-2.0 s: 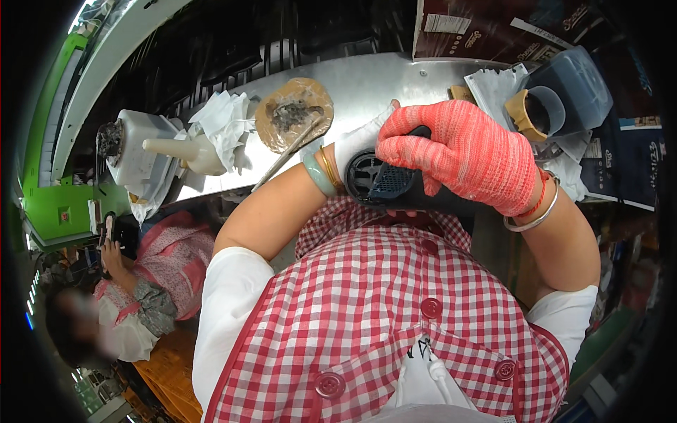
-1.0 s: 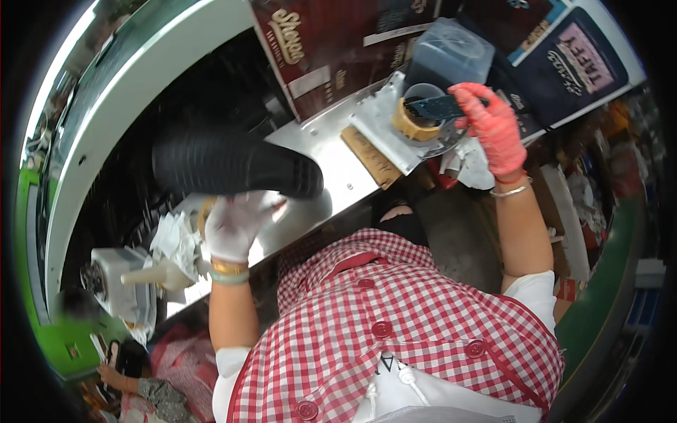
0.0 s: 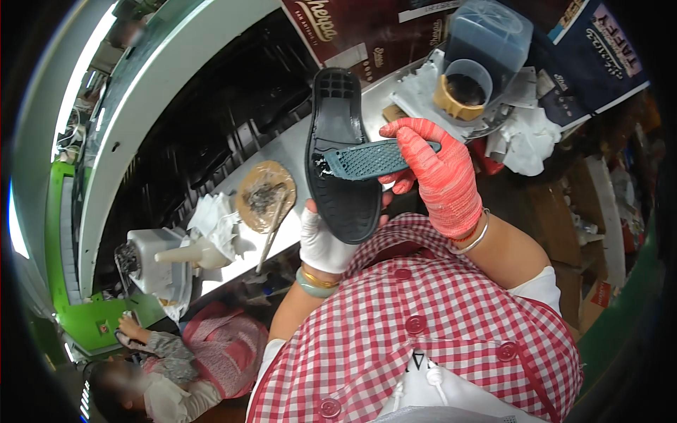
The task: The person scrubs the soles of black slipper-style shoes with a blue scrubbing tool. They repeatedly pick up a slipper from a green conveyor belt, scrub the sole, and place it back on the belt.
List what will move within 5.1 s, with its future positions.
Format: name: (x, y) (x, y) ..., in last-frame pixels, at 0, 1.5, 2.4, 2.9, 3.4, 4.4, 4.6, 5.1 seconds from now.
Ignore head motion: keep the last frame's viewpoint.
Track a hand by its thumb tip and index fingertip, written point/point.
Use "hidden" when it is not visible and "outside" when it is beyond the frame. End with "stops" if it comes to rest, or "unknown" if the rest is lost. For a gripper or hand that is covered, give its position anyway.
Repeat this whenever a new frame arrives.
blue scrubbing brush: (377, 159) (386, 170) (355, 229) (297, 206) (313, 185) (363, 151) (341, 165) (325, 197)
black shoe sole: (342, 153) (354, 153) (364, 173) (335, 207) (330, 188) (337, 193) (335, 192) (324, 171)
left hand: (305, 199)/(353, 169) (322, 222)/(371, 181) (305, 195)/(345, 178) (297, 184)/(324, 185) (281, 165)/(305, 181) (277, 173)/(307, 182) (279, 177)/(317, 182) (272, 183)/(315, 172)
right hand: (404, 133)/(386, 133) (413, 145)/(395, 149) (369, 210)/(359, 208) (284, 190)/(291, 191) (306, 166)/(311, 171) (377, 138)/(373, 141) (358, 178)/(350, 162) (340, 187)/(334, 181)

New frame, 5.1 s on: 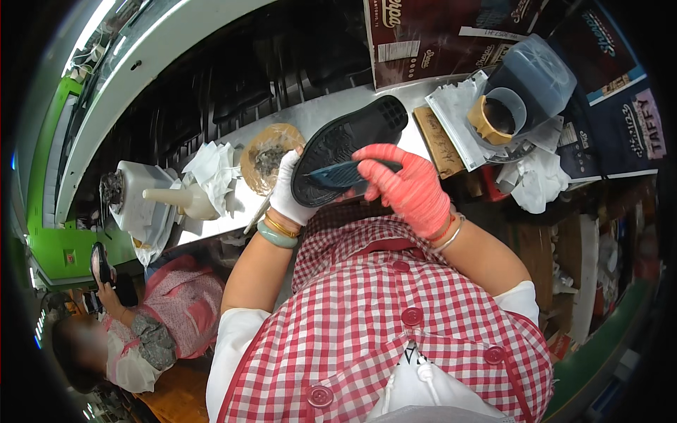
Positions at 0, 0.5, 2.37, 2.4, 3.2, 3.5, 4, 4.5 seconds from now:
blue scrubbing brush: (347, 173) (462, 116) (415, 125) (416, 128) (412, 120) (468, 112) (514, 119) (523, 114)
black shoe sole: (347, 148) (332, 147) hidden hidden hidden hidden hidden hidden
black shoe sole: hidden hidden (79, 107) (82, 102) (90, 60) (322, 113) (375, 154) (385, 150)
left hand: (291, 145)/(336, 147) (278, 180)/(334, 150) (80, 124)/(72, 129) (79, 124)/(72, 128) (77, 100)/(83, 88) (289, 197)/(258, 167) (333, 178)/(357, 178) (349, 155)/(381, 159)
right hand: (366, 168)/(359, 160) (494, 144)/(495, 122) (410, 155)/(398, 139) (409, 155)/(397, 139) (402, 149)/(398, 130) (477, 149)/(484, 125) (529, 112)/(525, 110) (539, 105)/(533, 103)

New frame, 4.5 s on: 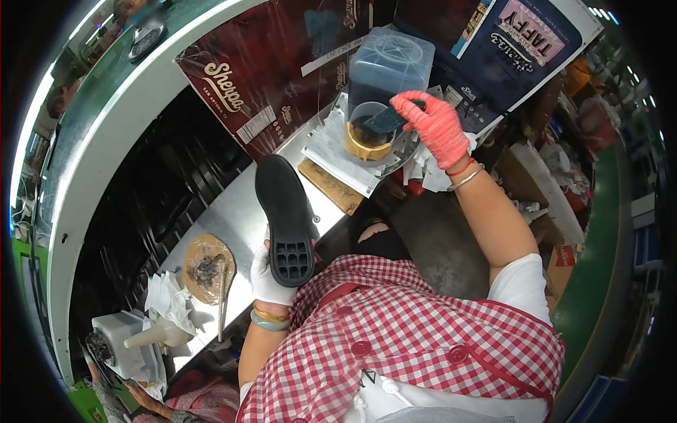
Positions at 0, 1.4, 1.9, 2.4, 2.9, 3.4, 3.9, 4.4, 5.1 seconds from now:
blue scrubbing brush: (389, 118) (296, 234) (293, 269) (293, 278) (273, 297) (294, 286) (379, 140) (382, 130) (287, 223)
black shoe sole: (287, 220) (269, 226) (265, 222) (291, 233) (313, 272) (318, 273) (205, 210) (269, 249) (264, 218)
left hand: (260, 241)/(288, 229) (225, 262)/(266, 226) (221, 254)/(257, 218) (231, 246)/(280, 220) (244, 240)/(301, 235) (241, 237)/(308, 248) (213, 264)/(207, 221) (239, 277)/(272, 261) (239, 261)/(279, 219)
right hand: (399, 101)/(395, 101) (306, 208)/(301, 212) (300, 247)/(296, 246) (299, 261)/(291, 256) (259, 288)/(263, 281) (282, 273)/(287, 270) (404, 114)/(393, 116) (390, 113)/(388, 113) (306, 199)/(293, 198)

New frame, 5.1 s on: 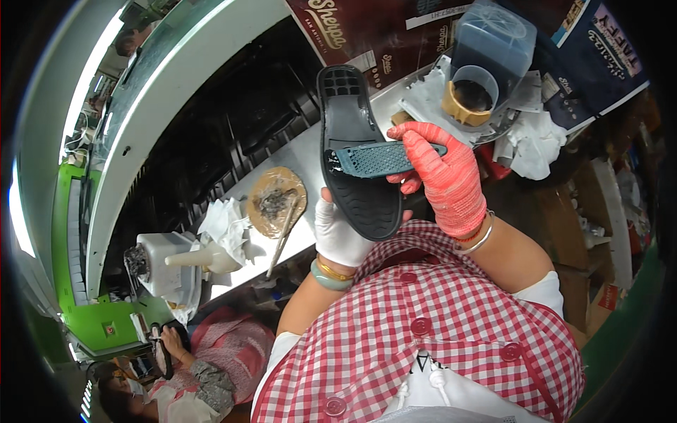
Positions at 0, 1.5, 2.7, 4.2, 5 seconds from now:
blue scrubbing brush: (383, 159) (391, 194) (318, 205) (402, 156) (391, 156)
black shoe sole: (357, 151) (365, 162) (349, 201) (348, 197) (327, 164)
left hand: (320, 189)/(371, 157) (323, 200)/(375, 175) (316, 175)/(351, 184) (291, 172)/(327, 183) (312, 213)/(344, 160)
right hand: (409, 137)/(393, 135) (409, 172)/(397, 173) (306, 188)/(313, 189) (405, 135)/(405, 143) (429, 150)/(415, 132)

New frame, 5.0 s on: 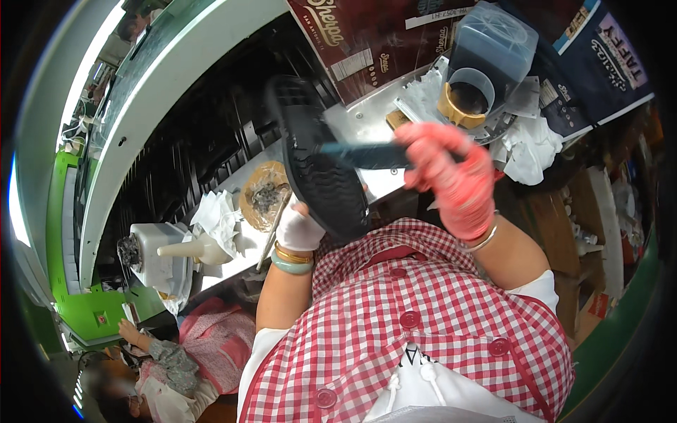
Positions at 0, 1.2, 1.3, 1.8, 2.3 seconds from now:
blue scrubbing brush: (379, 155) (424, 121) (422, 120) (413, 124) (429, 129)
black shoe sole: (317, 161) (311, 228) (316, 226) (290, 235) (123, 136)
left hand: (299, 209)/(335, 157) (253, 200)/(244, 159) (280, 213)/(263, 167) (230, 172)/(233, 145) (119, 251)/(165, 137)
right hand: (417, 152)/(404, 133) (459, 112)/(446, 109) (457, 110)/(443, 108) (449, 115)/(436, 113) (458, 120)/(449, 119)

